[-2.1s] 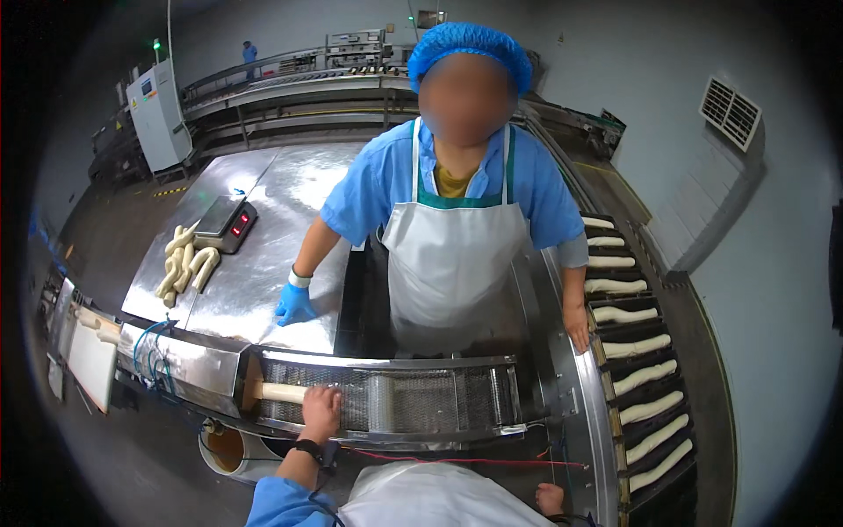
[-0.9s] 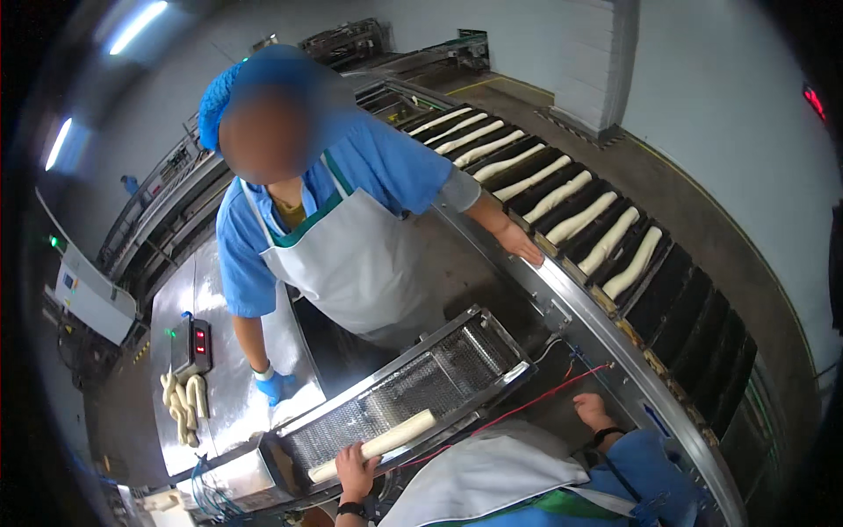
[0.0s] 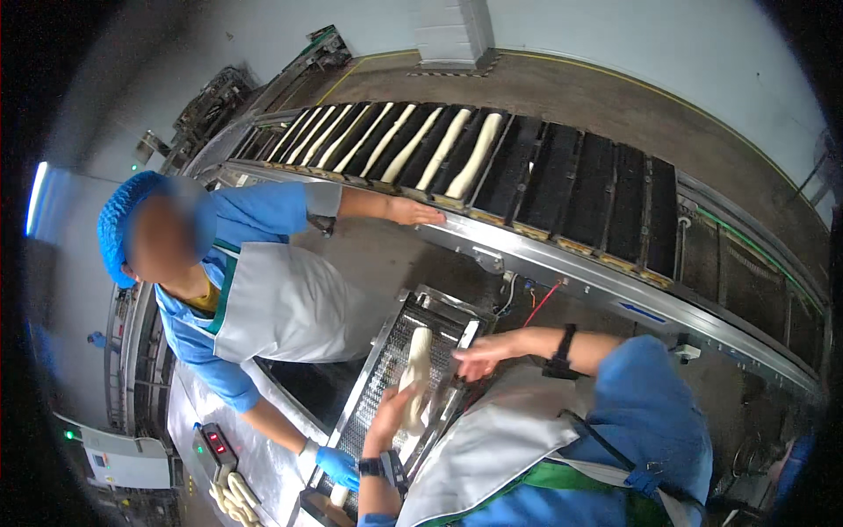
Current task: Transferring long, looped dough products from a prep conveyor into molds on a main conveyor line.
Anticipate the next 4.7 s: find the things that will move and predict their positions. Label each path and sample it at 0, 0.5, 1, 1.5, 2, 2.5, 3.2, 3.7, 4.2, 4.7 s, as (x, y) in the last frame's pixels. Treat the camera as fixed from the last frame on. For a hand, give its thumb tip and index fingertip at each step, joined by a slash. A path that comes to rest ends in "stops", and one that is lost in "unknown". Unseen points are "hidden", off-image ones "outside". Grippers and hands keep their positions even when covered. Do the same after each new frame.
long pale dough log: (416, 379) (570, 201) (603, 191) (590, 192) (625, 208) stops
long pale dough log: hidden hidden hidden hidden (364, 524) (372, 514) (394, 466) (528, 229) (576, 181) (597, 177)
left hand: (415, 388)/(419, 387) (442, 389)/(442, 362) (428, 418)/(422, 404) (441, 441)/(433, 431) (399, 490)/(376, 485) (392, 503)/(373, 497) (433, 412)/(419, 410) (501, 348)/(494, 311) (395, 448)/(386, 439) (397, 484)/(389, 481)
right hand: (460, 353)/(467, 373) (565, 196)/(560, 192) (582, 215)/(581, 210) (568, 238)/(574, 218) (571, 315)/(563, 305) (553, 342)/(545, 333) (489, 366)/(486, 366) (523, 228)/(522, 167) (559, 200)/(562, 202) (572, 223)/(574, 215)

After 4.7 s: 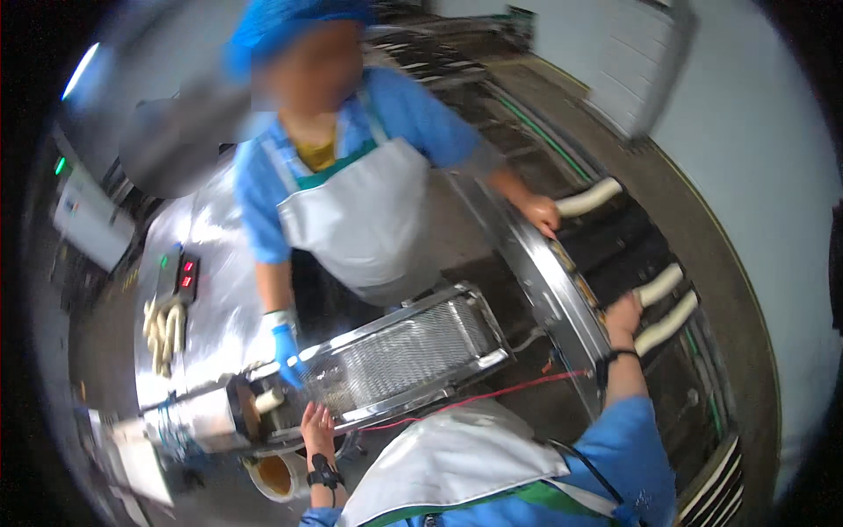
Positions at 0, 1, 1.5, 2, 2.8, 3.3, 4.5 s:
long pale dough log: hidden hidden hidden hidden (286, 406) (541, 303) (244, 357)
left hand: (316, 413)/(309, 405) (297, 440)/(279, 438) (298, 433)/(272, 429) (284, 426)/(268, 409) (329, 390)/(313, 382) (508, 379)/(510, 342) (352, 417)/(345, 410)
right hand: (612, 307)/(617, 302) (559, 396)/(562, 383) (562, 405)/(566, 399) (557, 403)/(554, 392) (496, 362)/(499, 351) (516, 292)/(538, 240) (553, 299)/(572, 278)

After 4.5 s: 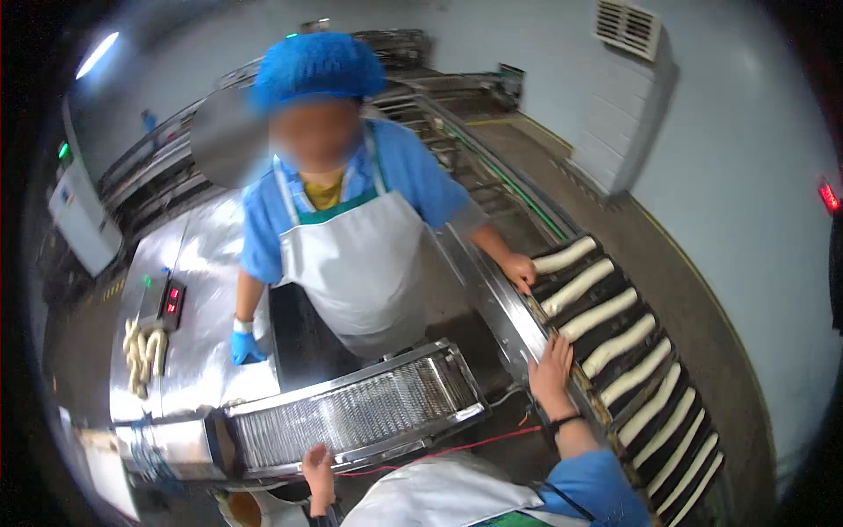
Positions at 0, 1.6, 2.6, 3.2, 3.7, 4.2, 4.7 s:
long pale dough log: hidden hidden (251, 461) (259, 461) (270, 465) (293, 444) (321, 414)
left hand: (329, 455)/(322, 448) (325, 511)/(318, 505) (281, 469)/(254, 472) (276, 453)/(267, 444) (320, 468)/(309, 452) (268, 461)/(254, 446) (296, 432)/(292, 433)
right hand: (534, 357)/(554, 338) (476, 430)/(473, 421) (550, 447)/(545, 447) (541, 461)/(537, 455) (541, 464)/(537, 457) (525, 454)/(522, 449) (518, 440)/(515, 435)

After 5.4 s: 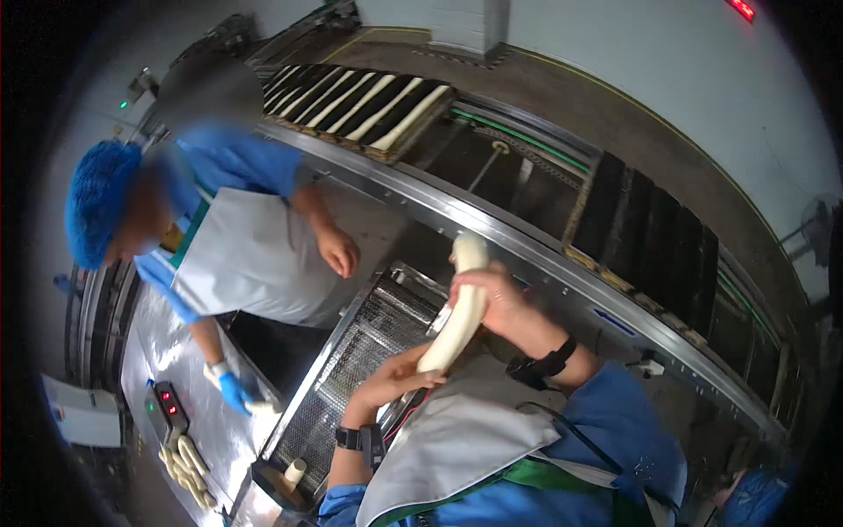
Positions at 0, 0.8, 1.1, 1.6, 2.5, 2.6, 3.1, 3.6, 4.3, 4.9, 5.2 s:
long pale dough log: (464, 310) (589, 183) (573, 201) (477, 161) stops
long pale dough log: (294, 474) (294, 474) (294, 474) (316, 466) (339, 406) (360, 388) (507, 197) (542, 175) (560, 203) stops
left hand: (434, 377)/(437, 342) (375, 400)/(371, 389) (373, 429)/(368, 420) (341, 465)/(320, 456) (361, 425)/(361, 412) (388, 406)/(387, 388) (399, 391)/(395, 361) (369, 416)/(363, 404) (356, 459)/(349, 453) (316, 489)/(302, 481) (324, 486)/(308, 480)
right hand: (461, 279)/(459, 265) (565, 218)/(573, 199) (540, 248)/(547, 228) (510, 362)/(502, 350) (436, 356)/(439, 354) (410, 353)/(414, 368) (497, 188)/(504, 173) (518, 189)/(519, 193) (514, 291)/(507, 278) (517, 352)/(511, 346) (513, 350)/(507, 343)

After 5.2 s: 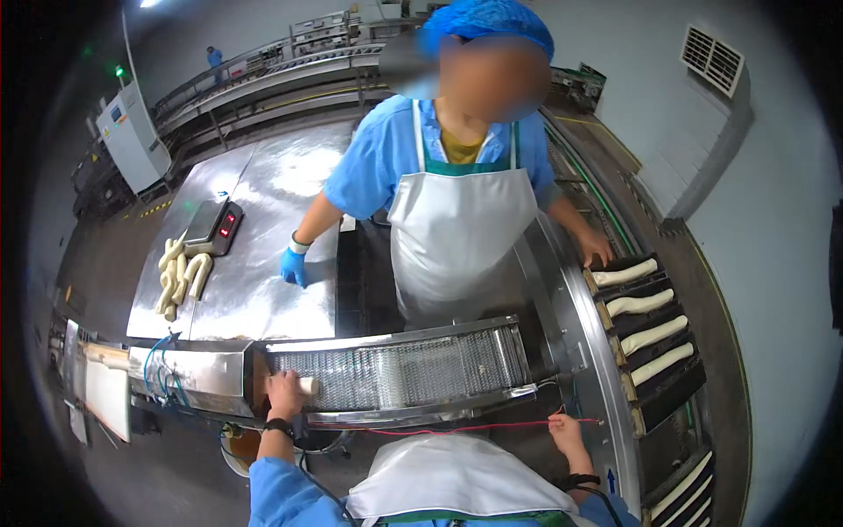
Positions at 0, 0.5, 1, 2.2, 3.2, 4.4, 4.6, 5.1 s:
long pale dough log: (292, 385) (357, 399) (650, 337) (594, 168) stops
long pale dough log: hidden hidden hidden hidden hidden (279, 393) (283, 390) (298, 389)
left hand: (302, 396)/(294, 379) (410, 401)/(394, 393) (565, 401)/(583, 375) (356, 407)/(337, 395) (365, 418)/(334, 409) (310, 404)/(279, 401) (306, 398)/(278, 387) (319, 399)/(316, 383)
right hand: (549, 425)/(549, 418) (525, 403)/(523, 396) (589, 354)/(604, 320) (612, 345)/(637, 336) (598, 400)/(601, 390) (588, 403)/(590, 394) (585, 403)/(587, 394) (578, 397)/(579, 389)

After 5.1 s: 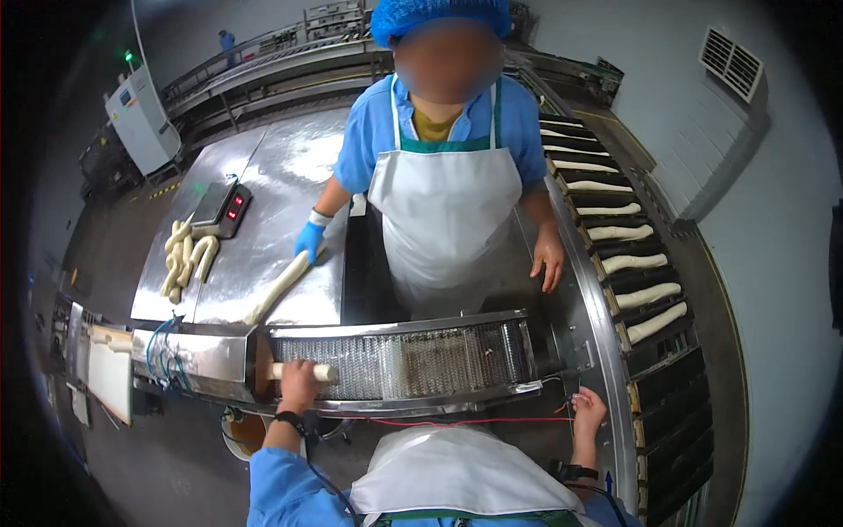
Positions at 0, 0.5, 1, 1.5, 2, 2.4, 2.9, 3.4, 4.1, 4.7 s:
long pale dough log: (300, 372) (316, 373) (345, 373) (412, 351) (673, 326) (699, 346) (695, 352) (680, 394) stops
left hand: (321, 383)/(318, 367) (342, 390)/(336, 369) (311, 388)/(300, 370) (398, 367)/(390, 369) (515, 383)/(528, 355) (436, 362)/(433, 345) (421, 363)/(416, 352) (363, 393)/(337, 376) (306, 383)/(283, 366) (301, 373)/(299, 354)
right hand: (581, 397)/(582, 389) (577, 400)/(578, 391) (568, 406)/(569, 397) (510, 373)/(504, 373) (627, 321)/(631, 309) (666, 341)/(672, 360) (649, 361)/(665, 356) (630, 378)/(654, 373) (594, 420)/(617, 402) (574, 414)/(588, 397)

